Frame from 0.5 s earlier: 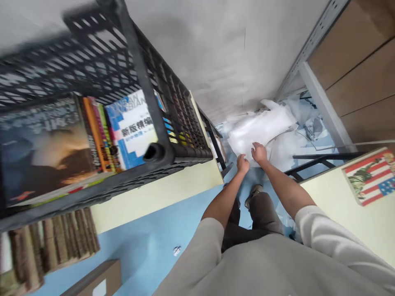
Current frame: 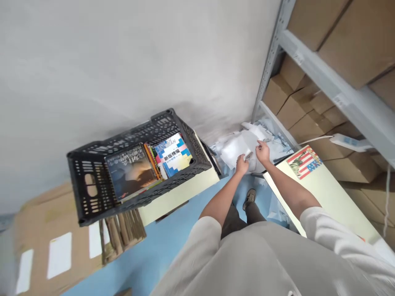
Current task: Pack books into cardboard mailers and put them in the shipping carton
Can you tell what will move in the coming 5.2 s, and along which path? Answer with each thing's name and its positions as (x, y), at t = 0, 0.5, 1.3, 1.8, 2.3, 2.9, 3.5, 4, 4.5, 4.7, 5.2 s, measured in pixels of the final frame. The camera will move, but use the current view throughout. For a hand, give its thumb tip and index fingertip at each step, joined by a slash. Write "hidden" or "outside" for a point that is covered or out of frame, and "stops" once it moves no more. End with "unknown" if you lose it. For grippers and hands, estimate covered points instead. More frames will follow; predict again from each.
translucent white foam wrapping sheet: (243, 146) (291, 160) (295, 188) (287, 186) (280, 185) (274, 188) stops
book with American flag cover: (304, 162) (304, 162) (304, 162) (304, 162) (304, 162) (304, 162) (302, 161) (302, 162) (314, 183) (320, 193) (296, 201)
left hand: (246, 161)/(245, 154) (269, 175)/(274, 167) (290, 195)/(294, 188) (283, 187)/(285, 182) (275, 184)/(277, 182) (280, 181)/(290, 170) (280, 181)/(289, 172) (281, 182)/(291, 171) (280, 181)/(288, 170) (282, 182)/(290, 173) (287, 200)/(293, 191)
right hand: (258, 147)/(256, 140) (315, 183)/(316, 178) (323, 226)/(321, 217) (311, 219)/(309, 211) (302, 217)/(301, 211) (305, 179)/(306, 176) (304, 172)/(303, 173) (303, 169)/(304, 170) unknown

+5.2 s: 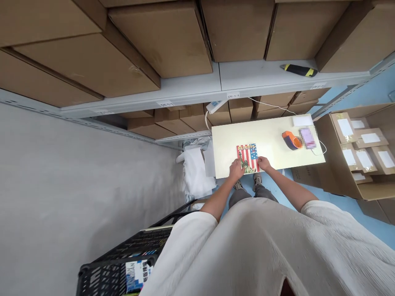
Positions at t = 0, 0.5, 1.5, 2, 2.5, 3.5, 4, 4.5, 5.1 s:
translucent white foam wrapping sheet: (243, 159) (253, 158) (249, 156) (248, 157) (253, 153) (238, 158) (240, 158) (256, 151) (240, 155)
book with American flag cover: (248, 159) (248, 158) (247, 157) (246, 158) (252, 153) (236, 158) (240, 158) (256, 152) (238, 155)
left hand: (244, 167)/(241, 157) (245, 172)/(242, 158) (243, 169)/(248, 161) (250, 163)/(248, 159) (254, 151)/(254, 153) (231, 162)/(228, 157) (234, 163)/(232, 159) unknown
right hand: (257, 161)/(255, 159) (268, 159)/(271, 158) (251, 162)/(250, 160) (250, 158)/(256, 159) (255, 152)/(258, 155) (247, 159)/(247, 157) (247, 158)/(250, 159) (260, 150)/(263, 152) (250, 159)/(250, 156)

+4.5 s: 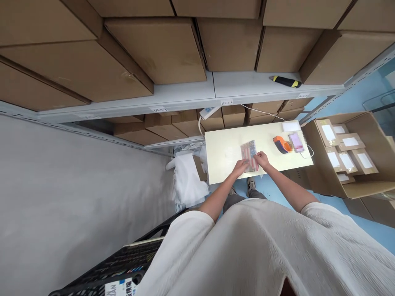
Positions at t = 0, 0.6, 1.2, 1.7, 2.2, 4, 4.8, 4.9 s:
translucent white foam wrapping sheet: (249, 155) (233, 160) (228, 158) (216, 143) (214, 143) (222, 142) stops
book with American flag cover: (249, 156) (233, 160) (229, 158) (216, 143) (214, 143) (222, 142) stops
right hand: (253, 155)/(256, 156) (243, 163)/(243, 161) (238, 162)/(238, 161) (225, 148)/(226, 147) (226, 149)/(226, 147) (221, 290)/(219, 292) outside outside

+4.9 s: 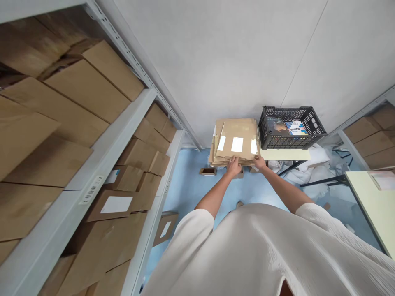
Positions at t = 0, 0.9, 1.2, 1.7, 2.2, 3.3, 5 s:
cardboard mailer with white labels: (238, 138) (237, 136) (239, 139) (269, 156) (331, 186) (391, 199) outside
left hand: (239, 165)/(239, 157) (235, 162)/(234, 152) (236, 159)/(235, 149) (253, 150)/(248, 143) (311, 165)/(305, 158) (369, 179)/(368, 175) outside

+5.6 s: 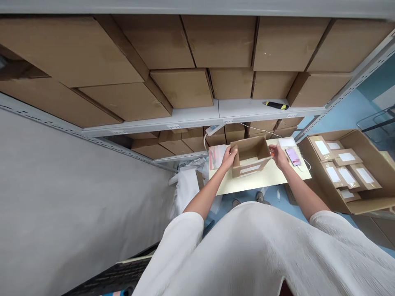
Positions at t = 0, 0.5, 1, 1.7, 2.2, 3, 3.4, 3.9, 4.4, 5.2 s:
cardboard mailer with white labels: (250, 156) (248, 158) (248, 160) (254, 159) (253, 165) stops
orange and blue tape dispenser: (281, 157) (281, 157) (281, 157) (281, 157) (281, 157) (278, 158) (277, 158) (263, 146) (258, 151) (264, 153)
left hand: (237, 149)/(235, 145) (229, 153)/(230, 147) (234, 157)/(233, 152) (241, 160)/(240, 150) (241, 165)/(240, 157) (250, 169)/(250, 161) (250, 169)/(250, 161) (251, 169)/(251, 161) (251, 169)/(251, 161) (258, 150)/(252, 148)
right hand: (276, 142)/(267, 146) (264, 157)/(262, 153) (263, 158)/(263, 147) (270, 155)/(267, 149) (267, 160)/(264, 155) (280, 158)/(279, 157) (278, 160)/(278, 161) (272, 145)/(268, 147) (262, 154)/(262, 151) (267, 160)/(267, 154)

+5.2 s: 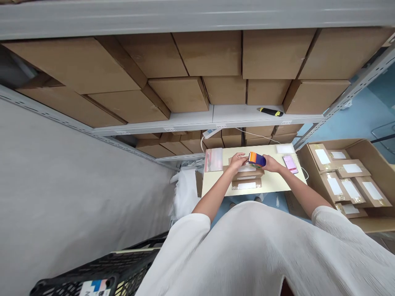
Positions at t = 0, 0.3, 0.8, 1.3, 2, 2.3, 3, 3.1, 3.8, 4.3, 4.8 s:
orange and blue tape dispenser: (257, 160) (254, 160) (246, 162) (242, 162) (242, 162) (242, 162) (259, 159) (268, 159) (277, 162) (274, 163) (278, 162)
left hand: (249, 157)/(244, 155) (243, 160)/(237, 155) (229, 163)/(221, 160) (224, 168)/(219, 165) (229, 169)/(229, 165) (235, 172)/(234, 158) stops
right hand: (259, 168)/(260, 162) (258, 168)/(258, 161) (256, 167)/(254, 162) (254, 166)/(251, 161) (251, 166)/(250, 160) (252, 166)/(250, 161) (265, 167)/(265, 160) (275, 167)/(274, 160) (285, 167)/(280, 162) (277, 169)/(273, 162) (277, 165)/(279, 164)

